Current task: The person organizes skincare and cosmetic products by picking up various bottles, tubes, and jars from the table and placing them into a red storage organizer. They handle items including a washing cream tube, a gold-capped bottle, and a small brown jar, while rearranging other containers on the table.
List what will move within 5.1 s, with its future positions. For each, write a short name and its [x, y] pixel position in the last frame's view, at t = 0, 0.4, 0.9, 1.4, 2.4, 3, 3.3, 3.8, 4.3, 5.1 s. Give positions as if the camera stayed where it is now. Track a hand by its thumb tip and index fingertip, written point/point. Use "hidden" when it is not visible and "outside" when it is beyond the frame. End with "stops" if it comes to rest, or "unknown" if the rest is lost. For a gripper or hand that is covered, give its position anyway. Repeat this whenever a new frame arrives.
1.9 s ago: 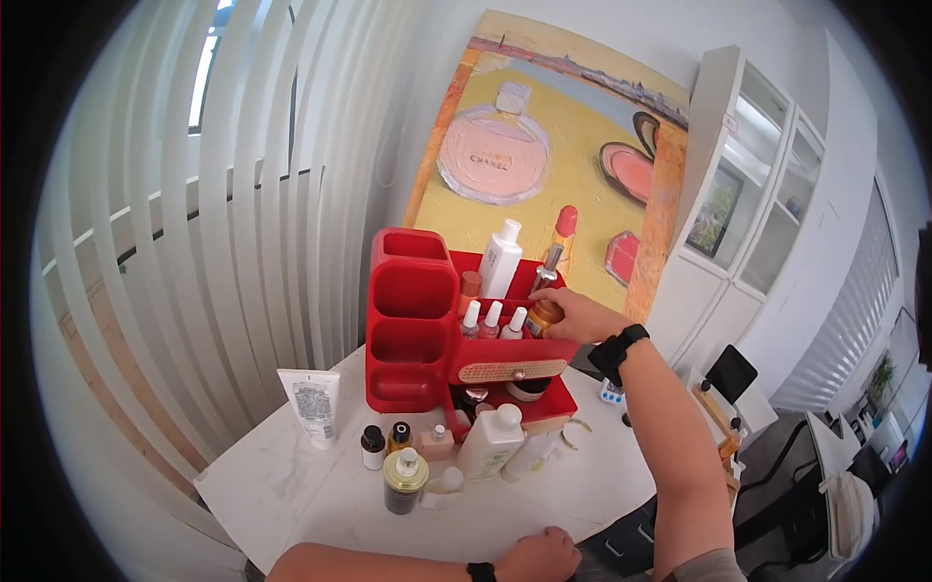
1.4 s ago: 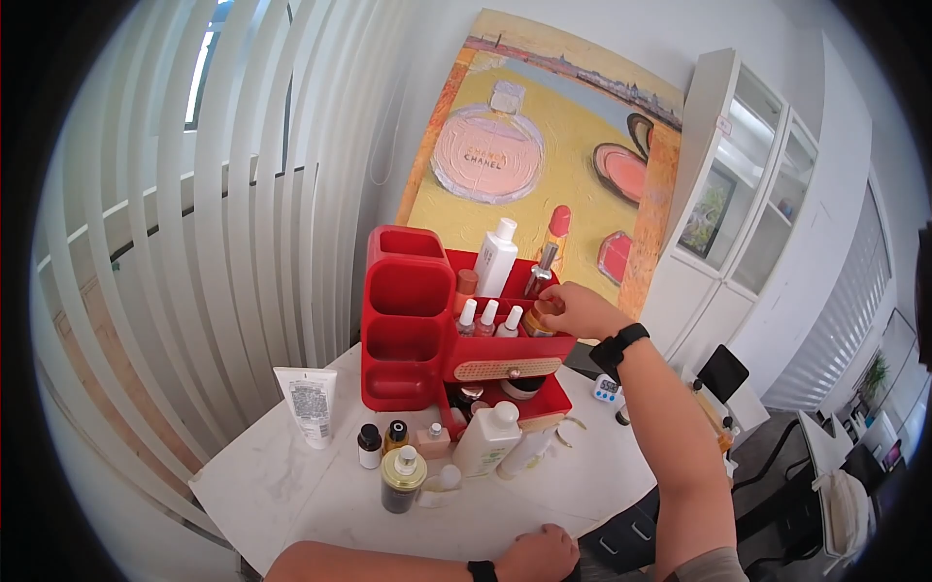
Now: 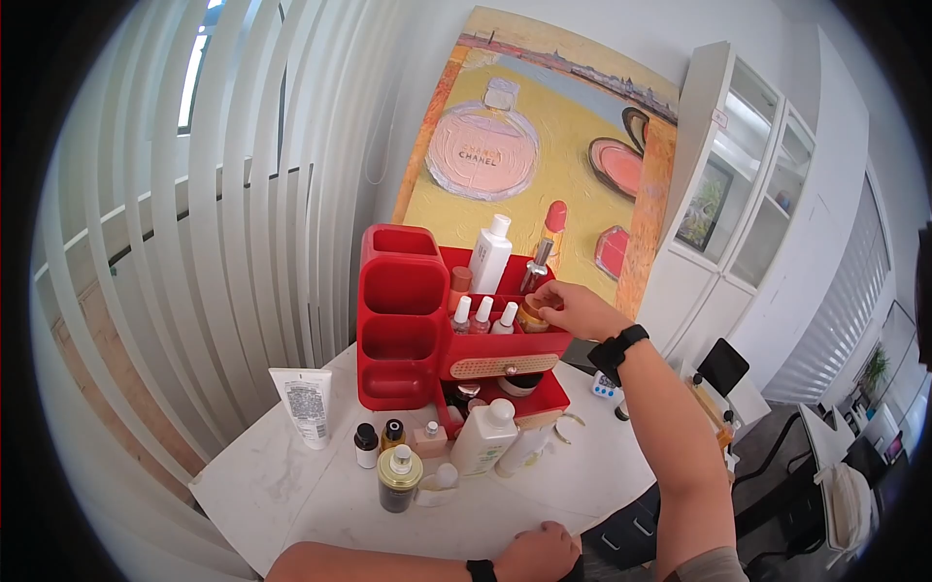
dark spray bottle with white label: [622, 412] [622, 412] [622, 412] [622, 412] [622, 412] [622, 412] [622, 412] [622, 412] [637, 400] [659, 317]
right hand: [541, 311]/[541, 300] [537, 310]/[530, 298] [536, 304]/[531, 295] [538, 308]/[536, 296] [540, 310]/[534, 297] [539, 312]/[537, 297] [537, 312]/[536, 298] [615, 284]/[620, 267] [643, 388]/[651, 381] [668, 291]/[678, 287]

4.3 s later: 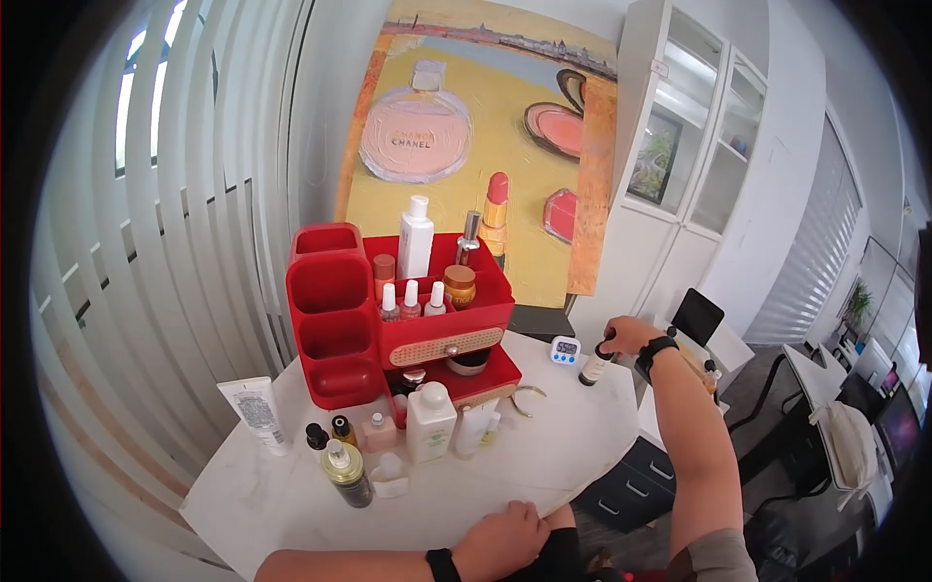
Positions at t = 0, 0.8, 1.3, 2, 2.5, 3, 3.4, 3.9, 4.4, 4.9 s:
dark spray bottle with white label: [596, 364] [584, 274] [492, 256] [480, 267] stops
right hand: [600, 350]/[610, 342] [599, 246]/[613, 240] [505, 233]/[520, 223] [489, 246]/[500, 231] [485, 247]/[505, 241] stops

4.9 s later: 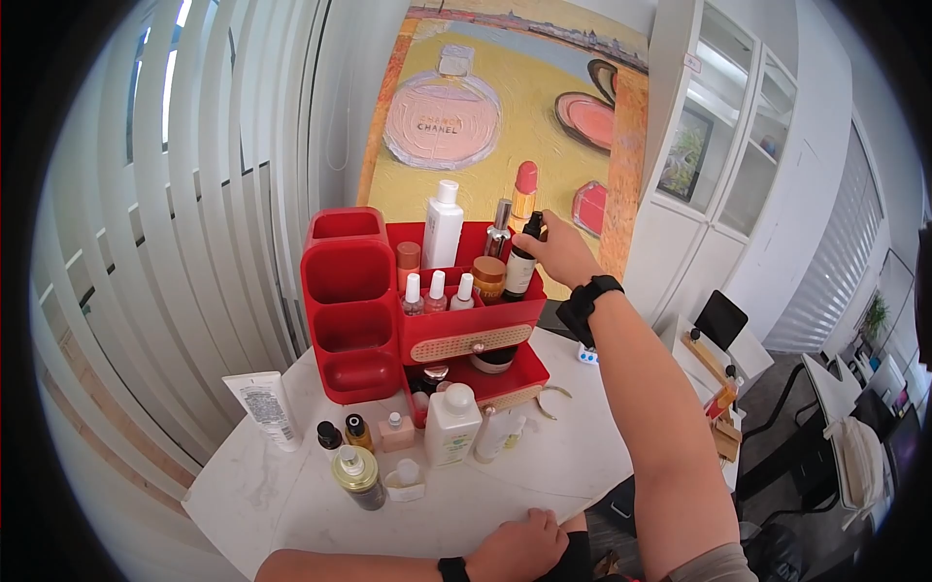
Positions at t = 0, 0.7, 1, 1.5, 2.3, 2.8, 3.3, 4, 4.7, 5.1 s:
dark spray bottle with white label: [521, 262] [521, 262] [521, 262] [521, 262] [522, 262] [521, 262] [522, 264] [479, 273] stops
slim white tube: [492, 435] [492, 435] [492, 435] [492, 435] [492, 435] [492, 435] [492, 435] [492, 434] [539, 386] [512, 211]
right hand: [516, 239]/[539, 232] [516, 238]/[539, 232] [516, 238]/[539, 234] [516, 238]/[540, 233] [516, 238]/[540, 233] [516, 238]/[540, 234] [521, 239]/[544, 226] [512, 422]/[507, 408] [568, 373]/[570, 360] [543, 193]/[556, 190]

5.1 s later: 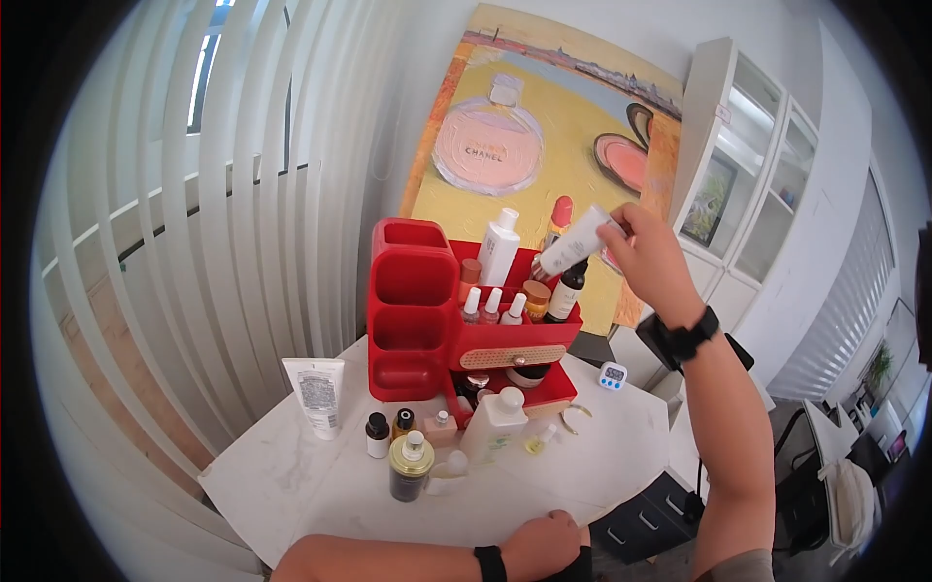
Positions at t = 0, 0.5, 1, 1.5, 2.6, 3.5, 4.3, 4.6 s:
slim white tube: [572, 243] [540, 236] [518, 258] [525, 254] [501, 257] [490, 261] stops
right hand: [604, 232]/[612, 230] [555, 217]/[561, 215] [529, 232]/[536, 233] [536, 229]/[545, 232] [519, 228]/[527, 235] [494, 243]/[508, 251] [555, 404]/[565, 393] [531, 434]/[531, 381]

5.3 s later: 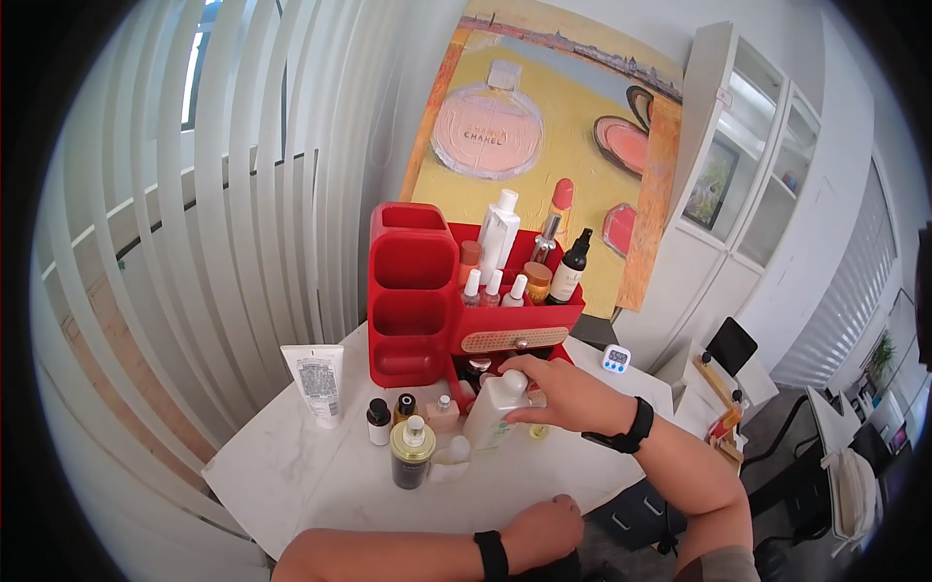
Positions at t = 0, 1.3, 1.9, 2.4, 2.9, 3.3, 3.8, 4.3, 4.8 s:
small yellow dropper bottle with white cap: [539, 429] [552, 421] [536, 249] [522, 252] [554, 254] [561, 265] [563, 277] [554, 285] [538, 296]
right hand: [510, 423]/[505, 372] [566, 415]/[567, 401] [555, 240]/[556, 231] [536, 239]/[541, 234] [575, 241]/[569, 231] [582, 252]/[577, 243] [571, 250]/[581, 258] [562, 265]/[565, 263] [544, 283]/[549, 279]

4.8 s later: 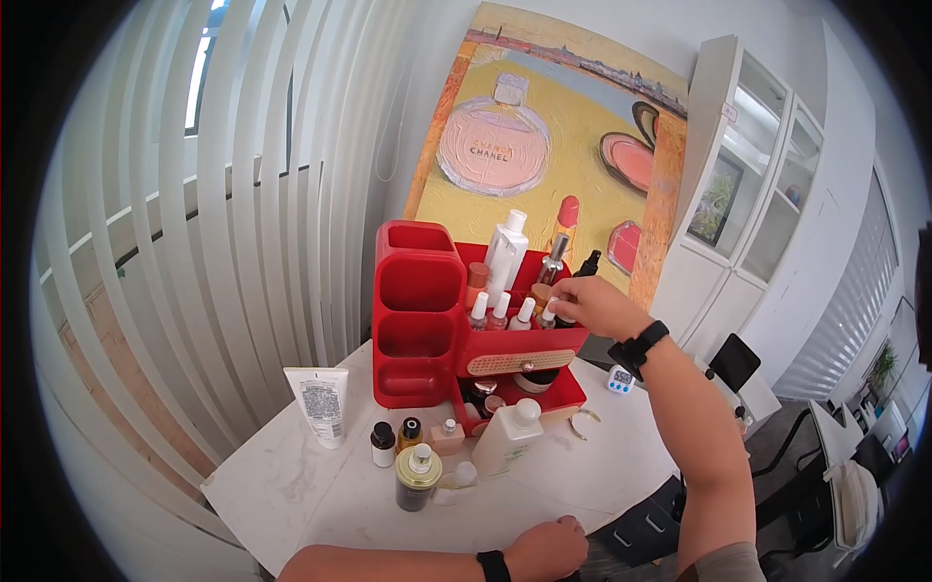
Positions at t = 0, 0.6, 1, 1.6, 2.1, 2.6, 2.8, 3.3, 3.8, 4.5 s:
wide white washing cream tube: [319, 403] [319, 403] [319, 403] [319, 403] [319, 403] [319, 403] [319, 403] [321, 398] [300, 385] [303, 345]
left hand: [570, 567]/[561, 554] [570, 558]/[563, 550] [569, 555]/[565, 549] [571, 564]/[566, 547] [569, 581]/[567, 562] [317, 421]/[298, 403] [338, 399]/[299, 355] [352, 389]/[305, 356] [330, 383]/[267, 322] [267, 338]/[222, 175]
right hand: [552, 306]/[557, 302] [560, 297]/[560, 277] [525, 426]/[516, 382] [530, 454]/[518, 402] [535, 452]/[521, 401] [571, 427]/[558, 346] [680, 379]/[666, 308] [747, 355]/[712, 331] [741, 352]/[708, 339] [612, 386]/[611, 360]

